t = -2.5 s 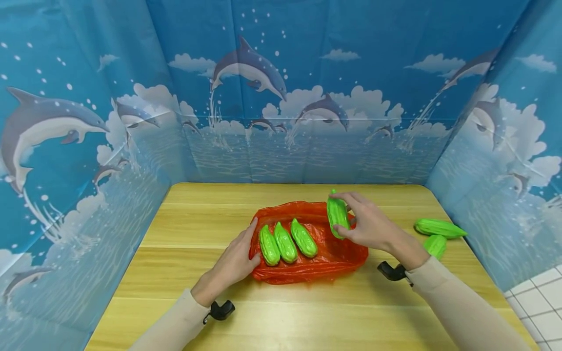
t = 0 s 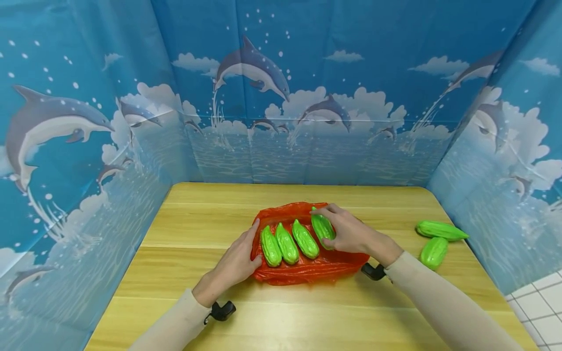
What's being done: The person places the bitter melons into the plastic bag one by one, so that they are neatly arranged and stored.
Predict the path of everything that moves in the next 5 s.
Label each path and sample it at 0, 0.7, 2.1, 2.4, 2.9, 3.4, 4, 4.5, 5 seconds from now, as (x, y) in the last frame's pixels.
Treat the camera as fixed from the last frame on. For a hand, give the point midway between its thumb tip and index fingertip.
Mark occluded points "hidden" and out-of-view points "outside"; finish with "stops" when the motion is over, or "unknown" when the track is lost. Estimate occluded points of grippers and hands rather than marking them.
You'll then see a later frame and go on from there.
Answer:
right hand: (324, 227) (321, 230) (332, 226) (339, 225) (351, 223) (366, 224) (392, 226) (419, 231) (438, 236)

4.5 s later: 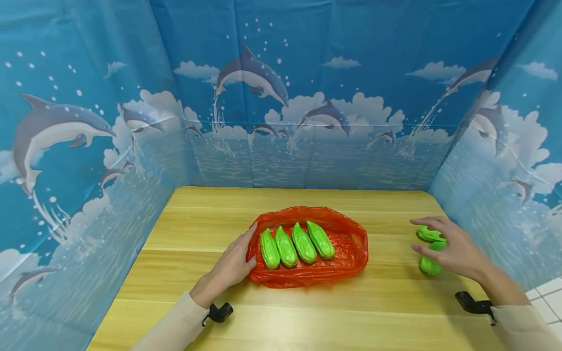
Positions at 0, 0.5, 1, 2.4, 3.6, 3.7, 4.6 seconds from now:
right hand: (419, 235) (438, 240) (445, 243) (440, 250) (439, 250) (439, 249) (430, 243)

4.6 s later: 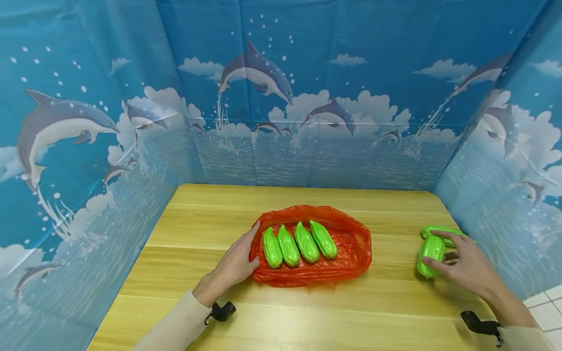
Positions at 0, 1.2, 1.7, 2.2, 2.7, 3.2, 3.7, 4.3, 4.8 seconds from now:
green bitter melon: (430, 256) (416, 250) (406, 247) (398, 247) (390, 244) (385, 240) (377, 235) (365, 231) (354, 232)
right hand: (435, 245) (419, 239) (408, 237) (400, 238) (393, 235) (388, 231) (381, 226) (369, 223) (356, 223)

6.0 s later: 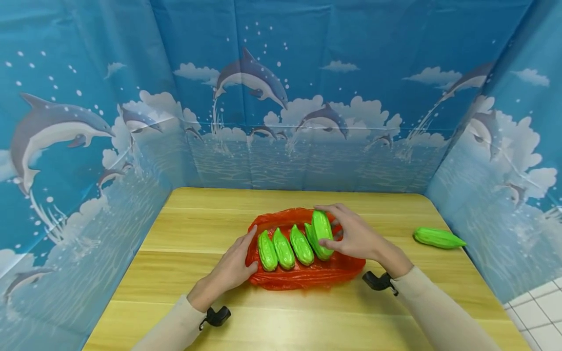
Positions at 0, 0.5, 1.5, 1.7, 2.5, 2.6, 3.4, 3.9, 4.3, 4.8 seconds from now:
green bitter melon: (322, 232) (310, 231) (287, 234) (283, 236) (276, 242) stops
right hand: (324, 224) (312, 224) (289, 227) (285, 229) (276, 237) (276, 237) (278, 239) (280, 237) (284, 236) (292, 234)

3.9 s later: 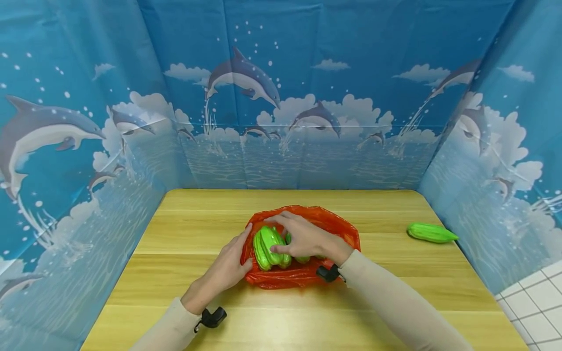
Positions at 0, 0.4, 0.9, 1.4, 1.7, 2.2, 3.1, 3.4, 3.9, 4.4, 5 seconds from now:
right hand: (275, 236) (279, 235) (287, 233) (298, 229) (304, 226) (314, 222) (330, 215) (335, 211) (351, 207) (371, 206) (393, 208)

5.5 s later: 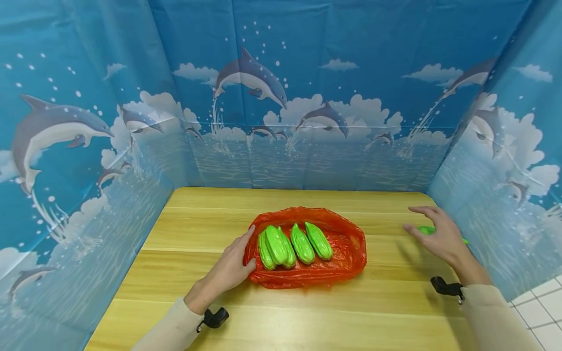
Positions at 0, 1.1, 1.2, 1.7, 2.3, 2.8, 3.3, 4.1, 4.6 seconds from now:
green bitter melon: (429, 231) (437, 235) (437, 236) (433, 237) (426, 241) (426, 243) (427, 243) (423, 241) (418, 238)
right hand: (414, 216) (438, 228) (438, 229) (430, 234) (428, 234) (431, 234) (431, 233) (429, 233) (425, 229)

